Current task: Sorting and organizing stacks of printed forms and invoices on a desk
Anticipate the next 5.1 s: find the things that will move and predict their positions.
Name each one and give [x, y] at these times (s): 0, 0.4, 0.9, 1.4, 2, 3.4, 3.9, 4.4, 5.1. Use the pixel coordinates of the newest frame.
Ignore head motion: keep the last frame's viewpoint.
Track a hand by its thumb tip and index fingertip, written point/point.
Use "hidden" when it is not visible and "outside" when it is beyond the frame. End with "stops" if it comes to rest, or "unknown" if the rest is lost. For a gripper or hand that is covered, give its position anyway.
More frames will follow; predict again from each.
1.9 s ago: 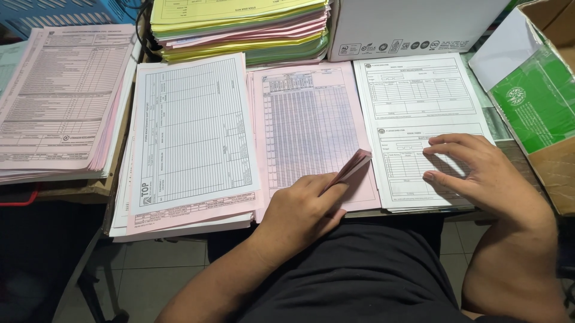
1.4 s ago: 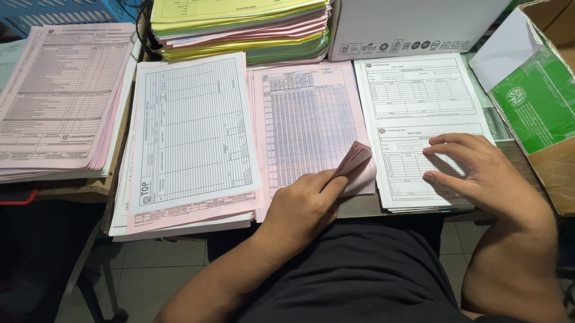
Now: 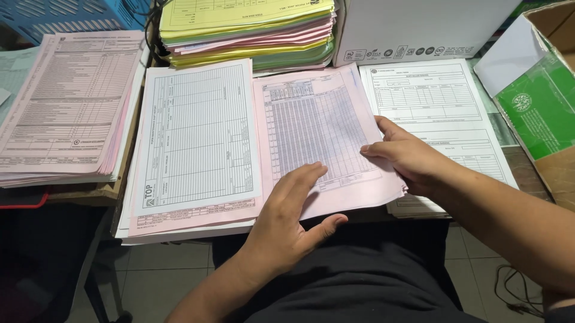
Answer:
stack of pink grid forms: [322, 140] [352, 106] [333, 87] [341, 51] [344, 46] [404, 56] [382, 100] [377, 118] [343, 107]
left hand: [342, 220]/[327, 169] [316, 212]/[307, 140] [279, 75]/[278, 54] [278, 26]/outside [274, 45]/[271, 20] [302, 113]/[305, 93] [259, 147]/[254, 138] [266, 143]/[266, 130] [281, 157]/[241, 128]
right hand: [363, 150]/[353, 124] [425, 120]/[410, 77] [388, 109]/[393, 51] [413, 43]/outside [416, 34]/outside [494, 63]/[522, 37] [477, 126]/[485, 96] [459, 130]/[472, 104] [428, 152]/[484, 111]

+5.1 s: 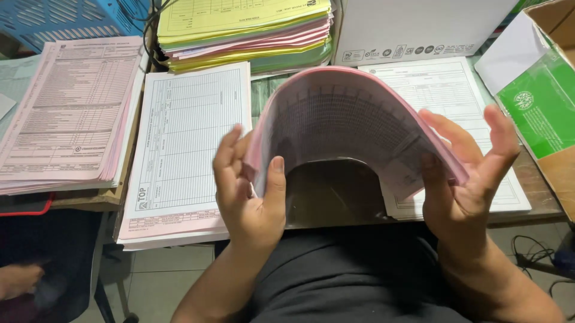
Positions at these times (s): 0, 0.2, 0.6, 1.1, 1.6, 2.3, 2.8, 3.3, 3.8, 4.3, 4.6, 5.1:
stack of pink grid forms: [340, 112] [345, 103] [338, 101] [334, 98] [339, 101] [335, 99] [369, 153] [376, 147] [353, 127] [320, 140] [313, 142] [317, 141]
left hand: [278, 162]/[237, 134] [271, 157]/[265, 139] [282, 157]/[279, 125] [302, 159]/[285, 131] [294, 161]/[284, 180] [300, 163]/[287, 159] [267, 187]/[280, 165] [270, 197]/[287, 176] [309, 184]/[302, 156] [305, 189]/[323, 189] [313, 190]/[332, 184] [315, 200]/[327, 189]
right hand: [426, 156]/[483, 114] [435, 149]/[455, 130] [403, 157]/[395, 153] [366, 186]/[368, 147] [379, 158]/[373, 152] [381, 163]/[381, 149] [521, 174]/[501, 164] outside/[546, 72] [390, 163]/[401, 118] [366, 163]/[357, 127] [361, 171]/[353, 134] [364, 175]/[350, 142]

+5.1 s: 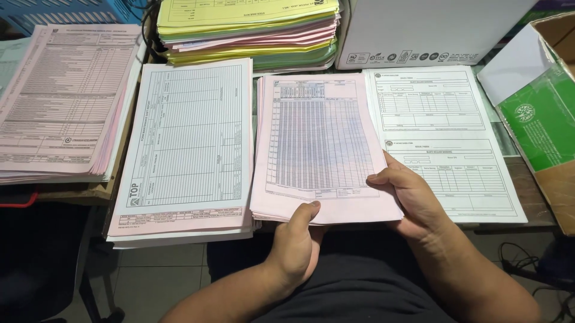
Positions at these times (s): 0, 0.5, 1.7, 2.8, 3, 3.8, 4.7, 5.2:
stack of pink grid forms: [322, 145] [342, 157] [353, 86] [336, 134] [331, 141] [321, 144] stops
left hand: [317, 205]/[329, 194] [267, 224]/[300, 180] [278, 134]/[259, 123] [277, 155]/[262, 119] [275, 158]/[261, 116] [325, 234]/[341, 195] [313, 196]/[334, 171] [319, 205]/[337, 181]
right hand: [368, 182]/[354, 148] [396, 195]/[380, 144] [399, 138]/[442, 107] [385, 149]/[384, 114] [369, 153]/[360, 126] [355, 150]/[352, 137] [374, 159]/[359, 130] [371, 186]/[352, 159]

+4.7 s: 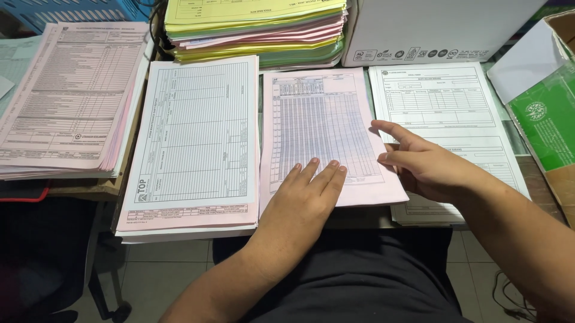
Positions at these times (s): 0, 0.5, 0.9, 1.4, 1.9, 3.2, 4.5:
stack of pink grid forms: [323, 136] [327, 140] [328, 141] [327, 143] [333, 146] stops
stack of white invoice forms: [440, 133] [440, 133] [440, 133] [450, 136] [457, 139] [453, 139] [452, 140]
left hand: [319, 193]/[341, 168] [326, 202]/[343, 178] [344, 228]/[344, 182] [355, 229]/[344, 182] [354, 227]/[345, 183] [426, 182]/[382, 135] [392, 201]/[380, 152]
right hand: [381, 156]/[367, 127] [378, 183]/[359, 156] [369, 189]/[357, 163] [393, 169]/[379, 160] [394, 173]/[382, 158] [484, 139]/[508, 109] [489, 135]/[509, 110]

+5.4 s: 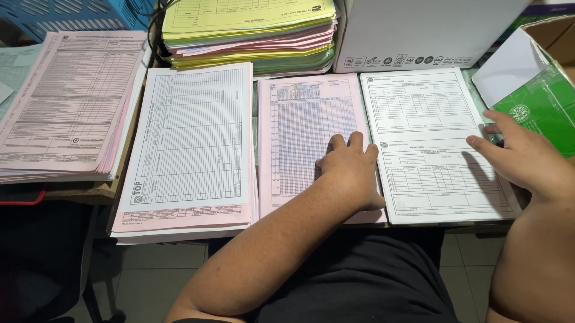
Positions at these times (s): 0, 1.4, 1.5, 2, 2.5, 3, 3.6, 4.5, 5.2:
white TOP form sheet: [192, 135] [191, 139] [188, 137] [258, 142] [381, 143] [425, 133] [430, 134] [425, 136] [425, 136]
pink checklist form sheet: [182, 217] [182, 217] [182, 217] [182, 217] [182, 217] [182, 217] [182, 217] [182, 217] [190, 152]
stack of white invoice forms: [434, 144] [449, 219] stops
left hand: [384, 206]/[369, 153] [221, 211]/[203, 182] [211, 202]/[203, 178] [291, 221]/[296, 212] [348, 220]/[354, 219] [349, 222]/[332, 202] [348, 220]/[334, 199] [232, 217]/[238, 210] [203, 220]/[208, 210]
right hand: [470, 140]/[484, 115] [326, 225]/[318, 217] [326, 225]/[318, 218] [352, 226]/[370, 216] [443, 189]/[443, 190] [503, 186]/[477, 169] [515, 193]/[473, 163] [421, 192]/[406, 171] [350, 222]/[344, 204]

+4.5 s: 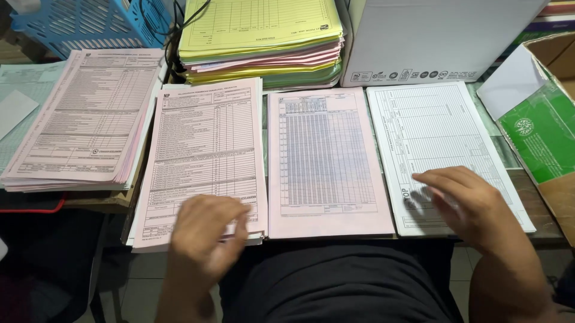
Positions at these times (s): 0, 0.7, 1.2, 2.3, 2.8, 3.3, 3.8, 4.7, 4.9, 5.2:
pink checklist form sheet: [207, 157] [202, 160] [205, 152] [325, 156] [323, 154] [323, 156] [319, 159] stops
white TOP form sheet: hidden [204, 149] [204, 149] [204, 149] [204, 149] [204, 149] [204, 149] [204, 141] [257, 143] [346, 162]
left hand: [246, 222]/[251, 216] [217, 226]/[221, 216] [201, 213]/[191, 210] [343, 223]/[351, 221] [338, 221]/[346, 219] [345, 241]/[341, 218] [309, 247]/[313, 228] [180, 198]/[201, 172] [239, 221]/[268, 191] [361, 223]/[365, 217]
right hand: [430, 201]/[415, 179] [359, 230]/[353, 212] [363, 229]/[355, 209] [392, 209]/[389, 203] [389, 209]/[385, 201] [379, 241]/[378, 196] [369, 237]/[366, 214] [363, 241]/[353, 220] [366, 231]/[361, 203] [397, 220]/[398, 219]

